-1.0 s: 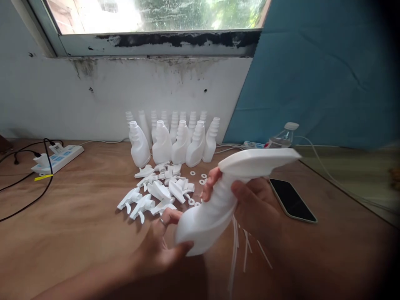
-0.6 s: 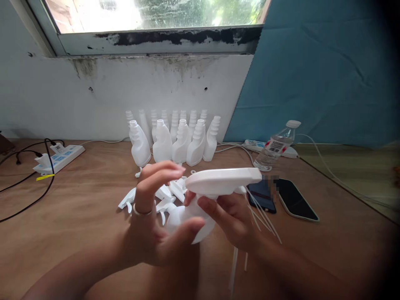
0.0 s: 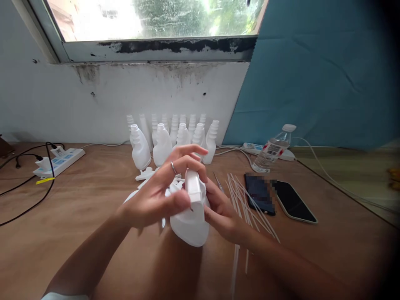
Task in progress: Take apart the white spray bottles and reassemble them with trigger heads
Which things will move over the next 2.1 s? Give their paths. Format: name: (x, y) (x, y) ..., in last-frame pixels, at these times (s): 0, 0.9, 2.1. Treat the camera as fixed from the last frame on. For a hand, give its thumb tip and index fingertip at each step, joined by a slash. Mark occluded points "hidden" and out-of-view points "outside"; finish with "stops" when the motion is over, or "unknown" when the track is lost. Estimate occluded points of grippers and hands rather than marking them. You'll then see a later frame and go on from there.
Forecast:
left hand: (200, 192)/(207, 184) (194, 188)/(202, 175) (197, 196)/(203, 182)
right hand: (196, 204)/(187, 187) (198, 203)/(185, 195) (195, 210)/(187, 216)

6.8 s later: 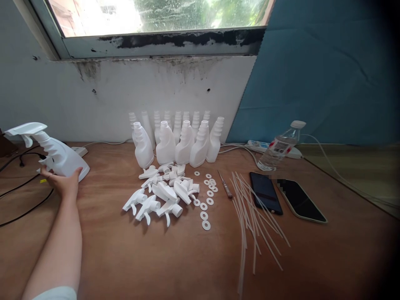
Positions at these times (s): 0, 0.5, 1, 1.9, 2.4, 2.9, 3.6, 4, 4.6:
white trigger spray head: (148, 208) (148, 208) (149, 206) (195, 242) (195, 240) stops
small white ring gasket: (206, 225) (206, 225) (205, 226) (198, 243) (196, 239) (196, 239) (194, 235) hidden hidden
left hand: (84, 172)/(47, 167) (119, 168)/(113, 164) (154, 209)/(159, 199) (198, 254)/(198, 234) (192, 249)/(196, 238) (191, 247)/(200, 243) (190, 242)/(194, 240) (189, 244)/(193, 236) (189, 243)/(196, 233)

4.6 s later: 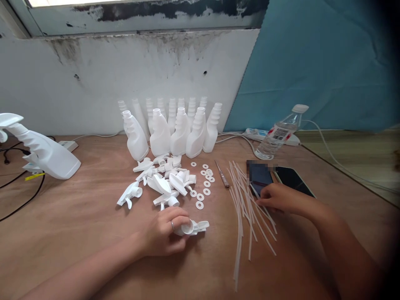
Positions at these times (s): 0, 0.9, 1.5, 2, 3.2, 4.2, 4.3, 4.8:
white plastic bottle: (136, 138) (136, 138) (136, 138) (136, 138) (135, 138) (137, 125) (136, 124) (151, 130)
white trigger spray head: (191, 227) (194, 228) (193, 229) (189, 229) (328, 163) outside outside (389, 138)
thin translucent dip tube: (259, 204) (223, 201) (248, 196) (222, 197) (242, 126) (254, 106) (252, 107) (235, 121)
left hand: (185, 234)/(192, 225) (189, 237)/(196, 219) (190, 238)/(197, 223) (191, 239)/(196, 226) (141, 143)/(124, 129) (125, 135)/(135, 117) (125, 135)/(136, 117) (135, 141)/(147, 121)
right hand: (256, 202)/(270, 209) (217, 210)/(211, 211) (201, 223)/(195, 226) (194, 223)/(192, 232) (271, 140)/(303, 124) (337, 121)/(373, 107) (339, 120)/(374, 104) (305, 126)/(323, 113)

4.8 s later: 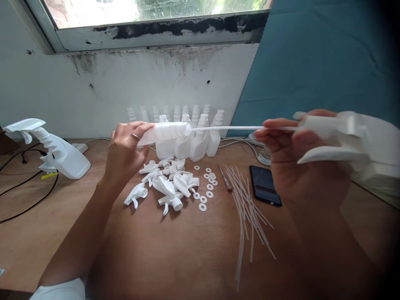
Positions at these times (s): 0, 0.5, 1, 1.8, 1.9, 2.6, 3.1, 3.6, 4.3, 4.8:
white plastic bottle: (159, 135) (213, 199) (194, 211) (191, 215) (189, 216) (198, 221) (195, 221) (193, 224) stops
white trigger spray head: (356, 143) (286, 167) (214, 183) (198, 171) (197, 170) (196, 177) (199, 179) (201, 183) (200, 184) (205, 185)
left hand: (145, 145)/(156, 126) (205, 224)/(209, 192) (223, 229)/(216, 176) (186, 178)/(189, 176) (186, 178)/(189, 174) (185, 185)/(185, 179) (189, 185)/(191, 183) unknown
right hand: (292, 133)/(306, 123) (235, 168)/(232, 166) (198, 193)/(196, 191) (204, 192)/(193, 178) (200, 195)/(192, 177) (202, 202)/(204, 186) (200, 205)/(196, 184) (198, 208)/(195, 177) (199, 206)/(192, 199) (193, 203)/(200, 195)

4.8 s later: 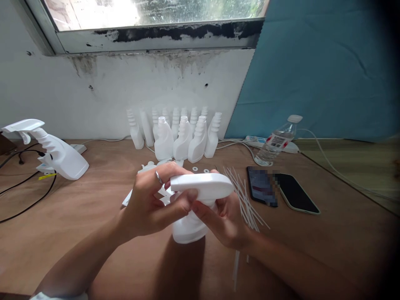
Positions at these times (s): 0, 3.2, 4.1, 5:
white plastic bottle: (189, 223) (76, 163) stops
white trigger spray head: (202, 185) (31, 128) (42, 127) (42, 127)
white trigger spray head: (127, 197) (127, 197) (148, 207) (191, 224)
small white ring gasket: hidden (200, 208) (200, 207) (195, 228)
left hand: (191, 196)/(194, 187) (96, 146)/(73, 149) (149, 219)/(162, 198) (198, 242)/(198, 224)

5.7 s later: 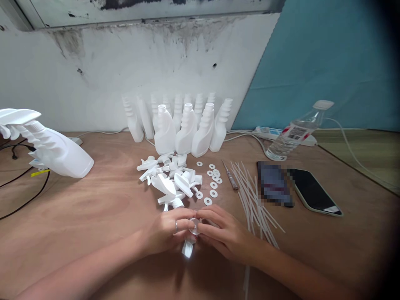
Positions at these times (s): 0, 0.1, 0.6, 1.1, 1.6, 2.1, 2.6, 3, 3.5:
white trigger spray head: (191, 236) (190, 237) (192, 233) (194, 237) (195, 238) (196, 239) stops
thin translucent dip tube: hidden hidden hidden (259, 207) (241, 180) (259, 195) (269, 201) (280, 245) (278, 243)
left hand: (194, 235)/(199, 232) (193, 234)/(198, 233) (191, 236)/(196, 225) (195, 238)/(203, 228) (196, 239)/(203, 222) (196, 240)/(203, 224) stops
right hand: (205, 232)/(192, 229) (205, 231)/(191, 227) (241, 185)/(235, 184) (255, 202)/(267, 210) (228, 199)/(227, 201) (215, 222)/(209, 225) (216, 221)/(209, 225) (216, 230)/(209, 237) (213, 229)/(208, 237)

